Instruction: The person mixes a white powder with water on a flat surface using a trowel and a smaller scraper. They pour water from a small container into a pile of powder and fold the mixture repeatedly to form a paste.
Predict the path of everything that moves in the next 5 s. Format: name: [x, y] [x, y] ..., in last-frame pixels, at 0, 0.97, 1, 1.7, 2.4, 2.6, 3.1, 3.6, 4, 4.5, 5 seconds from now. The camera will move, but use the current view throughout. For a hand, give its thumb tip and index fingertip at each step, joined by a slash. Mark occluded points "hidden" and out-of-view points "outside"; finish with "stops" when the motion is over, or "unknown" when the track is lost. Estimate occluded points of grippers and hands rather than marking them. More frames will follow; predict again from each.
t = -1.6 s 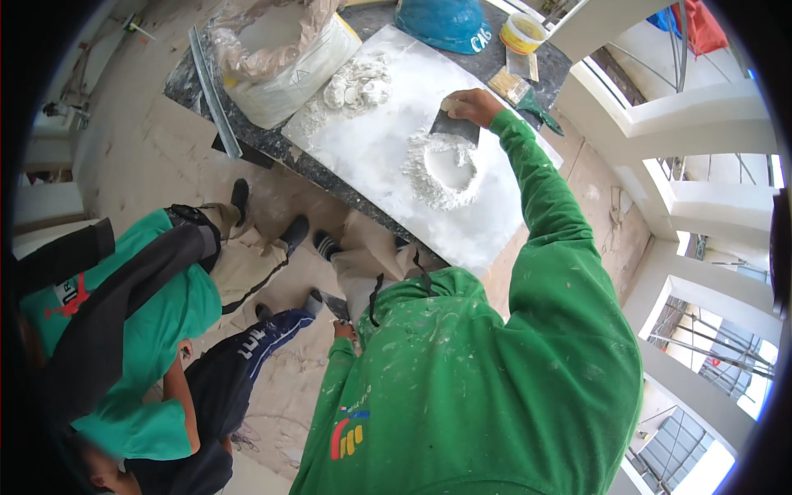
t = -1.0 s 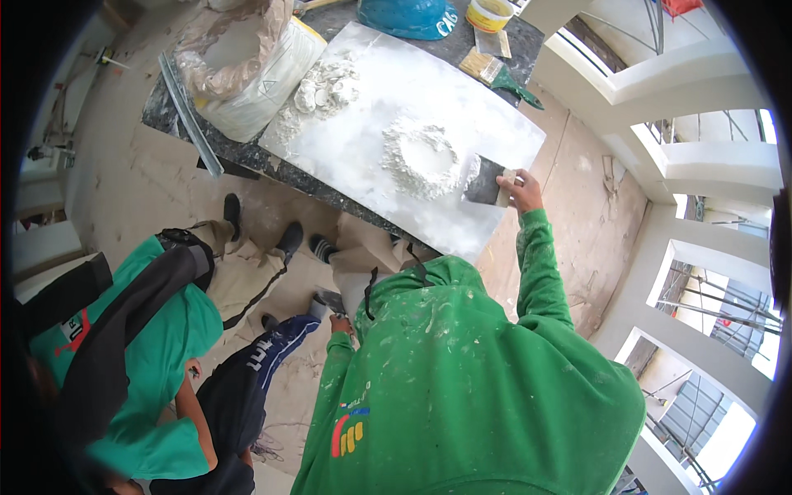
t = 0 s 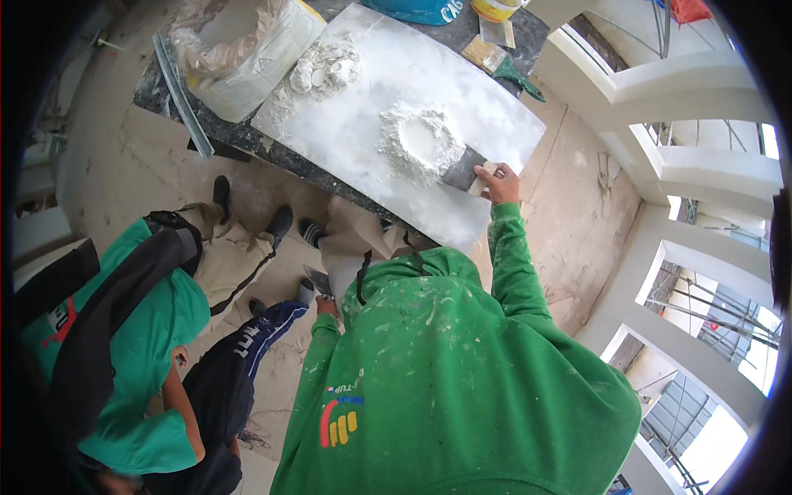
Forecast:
small rectangular scraper with wooden grip: [468, 172] [441, 192] [446, 187] [412, 207] [425, 166] [405, 203] [424, 174] [439, 192] [464, 182] [471, 160] [491, 137]
left hand: [335, 297]/[325, 296] [324, 295]/[313, 291] [325, 294]/[313, 290] [324, 294]/[310, 288] [324, 293]/[314, 288] [326, 294]/[314, 289] [327, 298]/[314, 294] [331, 298]/[314, 294] [330, 300]/[318, 295] [341, 307]/[332, 304] [338, 309]/[329, 306]
right hand: [478, 168]/[486, 168] [454, 192]/[458, 194] [458, 189]/[462, 190] [424, 215]/[420, 219] [434, 180]/[426, 184] [414, 213]/[407, 217] [435, 184]/[427, 188] [454, 195]/[448, 197] [473, 185]/[471, 185] [478, 157]/[487, 150] [498, 129]/[503, 130]

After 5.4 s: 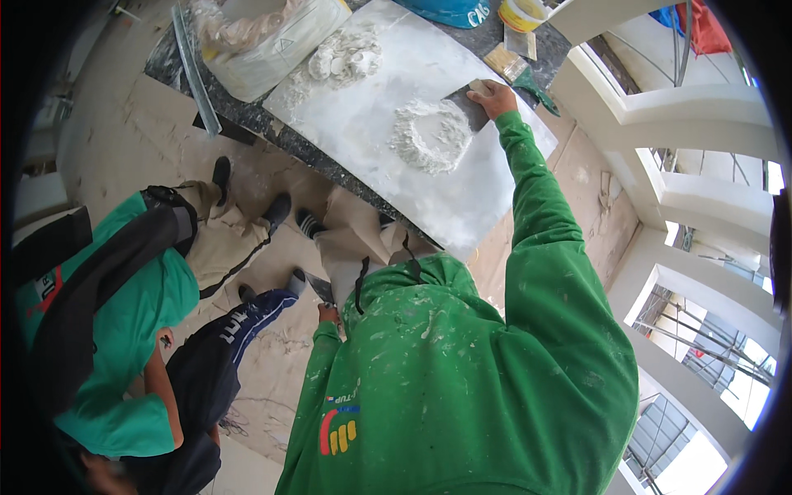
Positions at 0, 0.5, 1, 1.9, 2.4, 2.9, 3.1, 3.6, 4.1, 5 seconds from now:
small rectangular scraper with wooden grip: [469, 105] [468, 89] [412, 99] [451, 114] [470, 135] [433, 208] [408, 198] [426, 161] [417, 196] [378, 153]
wide triangular trowel with handle: [323, 292] [323, 295] [329, 298] [323, 291] [304, 282] [299, 254] [289, 257] hidden hidden hidden
left hand: [334, 303]/[327, 303] [334, 311]/[325, 305] [340, 312]/[332, 308] [335, 307]/[326, 302] [316, 294]/[306, 292] [308, 272]/[298, 266] [300, 274]/[286, 268] unknown
right hand: [469, 95]/[479, 85] [469, 78]/[475, 68] [402, 94]/[390, 85] [453, 107]/[457, 93] [483, 130]/[492, 121] [440, 221]/[444, 220] [418, 211]/[414, 213] [434, 177]/[427, 177] [428, 208]/[423, 211] [380, 165]/[370, 171]

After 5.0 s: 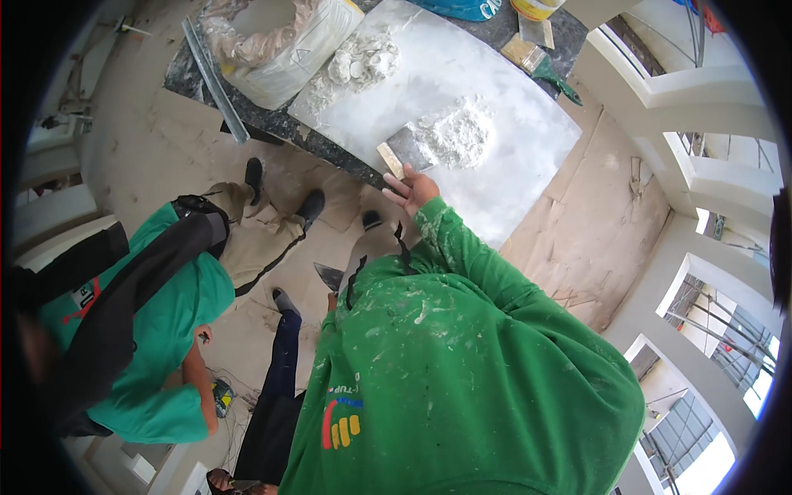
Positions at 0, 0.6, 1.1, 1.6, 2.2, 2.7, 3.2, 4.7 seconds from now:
small rectangular scraper with wooden grip: [405, 151] [400, 152] [420, 113] [426, 146] [544, 123] [447, 87] [469, 113] [463, 143]
wide triangular trowel with handle: hidden hidden hidden hidden hidden hidden [342, 250] [452, 146]
right hand: [408, 163]/[399, 169] [403, 166]/[392, 169] [420, 120]/[410, 116] [438, 156]/[434, 155] [553, 112]/[550, 114] [441, 75]/[440, 63] [483, 111]/[476, 99] [478, 161]/[469, 141]

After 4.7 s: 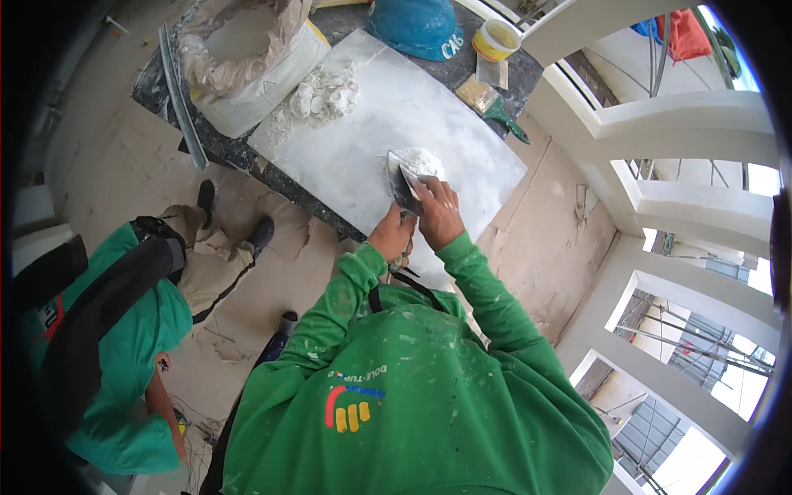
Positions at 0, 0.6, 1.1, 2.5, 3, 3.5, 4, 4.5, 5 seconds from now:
small rectangular scraper with wooden grip: [412, 183] [414, 181] [417, 163] [412, 175] [418, 167] [425, 184] [423, 161] [456, 168] [514, 186]
wide triangular trowel with handle: [401, 186] [361, 270] [330, 280] [346, 257] [337, 264] [343, 256] [341, 259] [407, 227] [468, 212]
left hand: [415, 218]/[412, 217] [378, 290]/[374, 284] [344, 297]/[343, 297] [362, 277]/[360, 278] [353, 284]/[350, 283] [357, 283]/[355, 283] [356, 282]/[354, 281] [399, 257]/[406, 256] [442, 240]/[457, 224]
right hand: [425, 200]/[417, 181] [424, 187]/[414, 179] [427, 169]/[417, 164] [422, 184]/[409, 177] [426, 175]/[413, 170] [438, 194]/[424, 187] [438, 169]/[426, 161] [471, 178]/[462, 163] [527, 201]/[517, 182]

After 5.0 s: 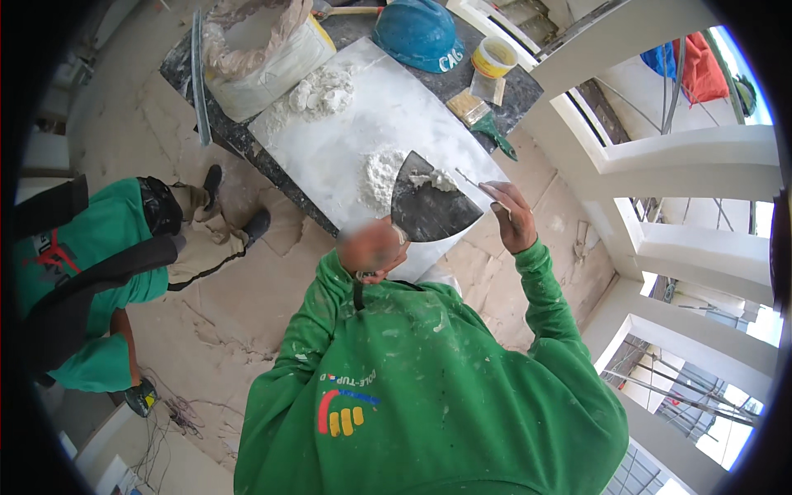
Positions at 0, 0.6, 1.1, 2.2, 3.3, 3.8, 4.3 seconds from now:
small rectangular scraper with wooden grip: [479, 187] [502, 173] [474, 242] [427, 194] [373, 167] [368, 119] [395, 187]
wide triangular trowel with handle: [427, 208] [428, 213] [434, 205] [325, 248] [327, 263] [336, 299] [341, 298]
left hand: [394, 232]/[416, 220] [400, 242]/[418, 223] [409, 238]/[416, 234] [336, 276]/[332, 276] [345, 291]/[340, 288] [360, 320]/[357, 319] [365, 316]/[363, 315]
right hand: [491, 203]/[483, 183] [514, 158]/[500, 162] [476, 207]/[474, 202] [428, 191]/[432, 189] [391, 165]/[382, 161] [369, 121]/[365, 111] [417, 191]/[401, 197]

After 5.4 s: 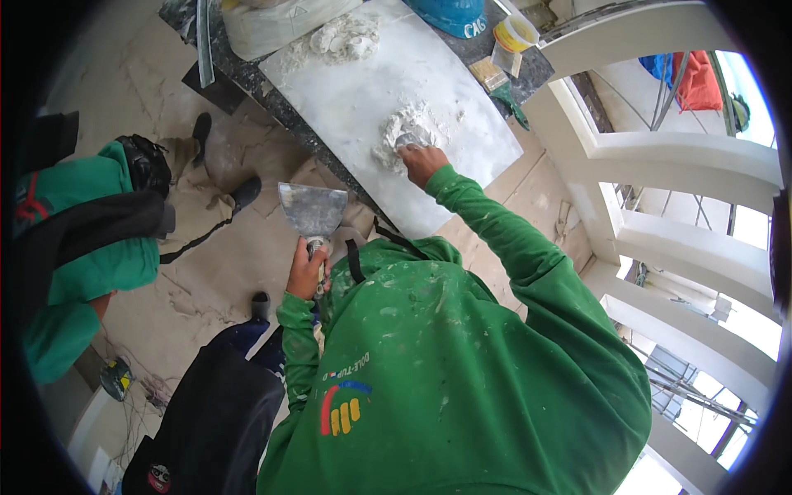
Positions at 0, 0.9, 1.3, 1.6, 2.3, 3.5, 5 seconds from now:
small rectangular scraper with wooden grip: [410, 141] [441, 122] [420, 143] [419, 120] [433, 120] [413, 135] [408, 129]
wide triangular trowel with handle: [313, 217] [295, 204] [305, 206] [303, 205] [308, 200] [313, 205] [312, 260]
left hand: [325, 248]/[320, 247] [307, 236]/[304, 230] [315, 237]/[313, 233] [312, 238]/[311, 233] [318, 233]/[318, 229] [328, 234]/[324, 233] [336, 277]/[334, 279]
right hand: [416, 151]/[407, 144] [444, 124]/[450, 117] [443, 146]/[426, 135] [431, 136]/[414, 125] [444, 126]/[432, 119] [421, 148]/[409, 143] [417, 128]/[403, 132]

